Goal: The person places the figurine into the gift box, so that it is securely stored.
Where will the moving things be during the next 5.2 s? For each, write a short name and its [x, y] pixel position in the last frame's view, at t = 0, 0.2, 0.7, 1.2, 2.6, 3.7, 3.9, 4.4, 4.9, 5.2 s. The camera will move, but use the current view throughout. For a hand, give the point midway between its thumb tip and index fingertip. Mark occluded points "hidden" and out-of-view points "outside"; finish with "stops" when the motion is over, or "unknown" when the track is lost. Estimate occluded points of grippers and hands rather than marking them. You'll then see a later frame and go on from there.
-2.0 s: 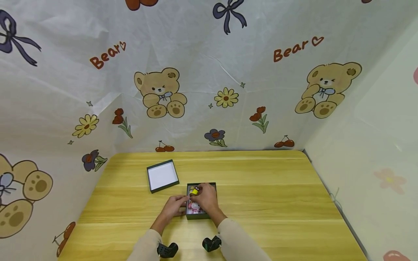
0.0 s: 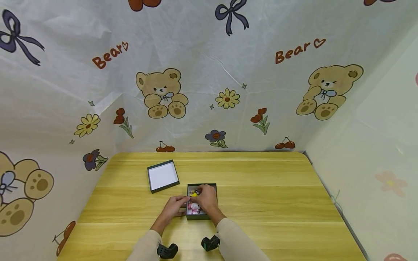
dark green box lid with white lining: [163, 176] [163, 176] [163, 176] [163, 176] [162, 176] [167, 173] [171, 171] [181, 169] [189, 169] [192, 168]
left hand: [192, 199] [192, 199] [192, 199] [190, 199] [144, 177] [152, 174] [155, 173] [163, 169] [171, 168] [176, 167]
right hand: [195, 195] [195, 195] [194, 193] [193, 186] [175, 163] [180, 160] [185, 158] [196, 157] [205, 159] [208, 161]

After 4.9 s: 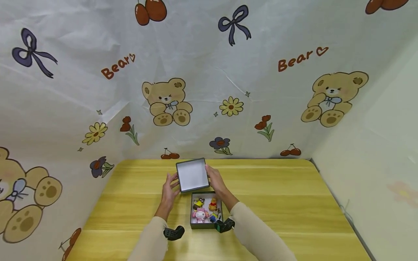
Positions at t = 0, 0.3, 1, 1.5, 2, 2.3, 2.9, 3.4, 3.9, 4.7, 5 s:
dark green box lid with white lining: [193, 175] [196, 174] [201, 175] [204, 175] [205, 176] [205, 180] [205, 187] [206, 191] [207, 195] [207, 203] [207, 205]
left hand: [175, 174] [180, 174] [186, 173] [191, 173] [191, 174] [195, 176] [199, 187] [202, 196] [204, 202] [204, 214] [204, 216]
right hand: [208, 166] [212, 168] [216, 171] [223, 171] [224, 172] [223, 177] [219, 188] [218, 198] [216, 205] [215, 216] [215, 218]

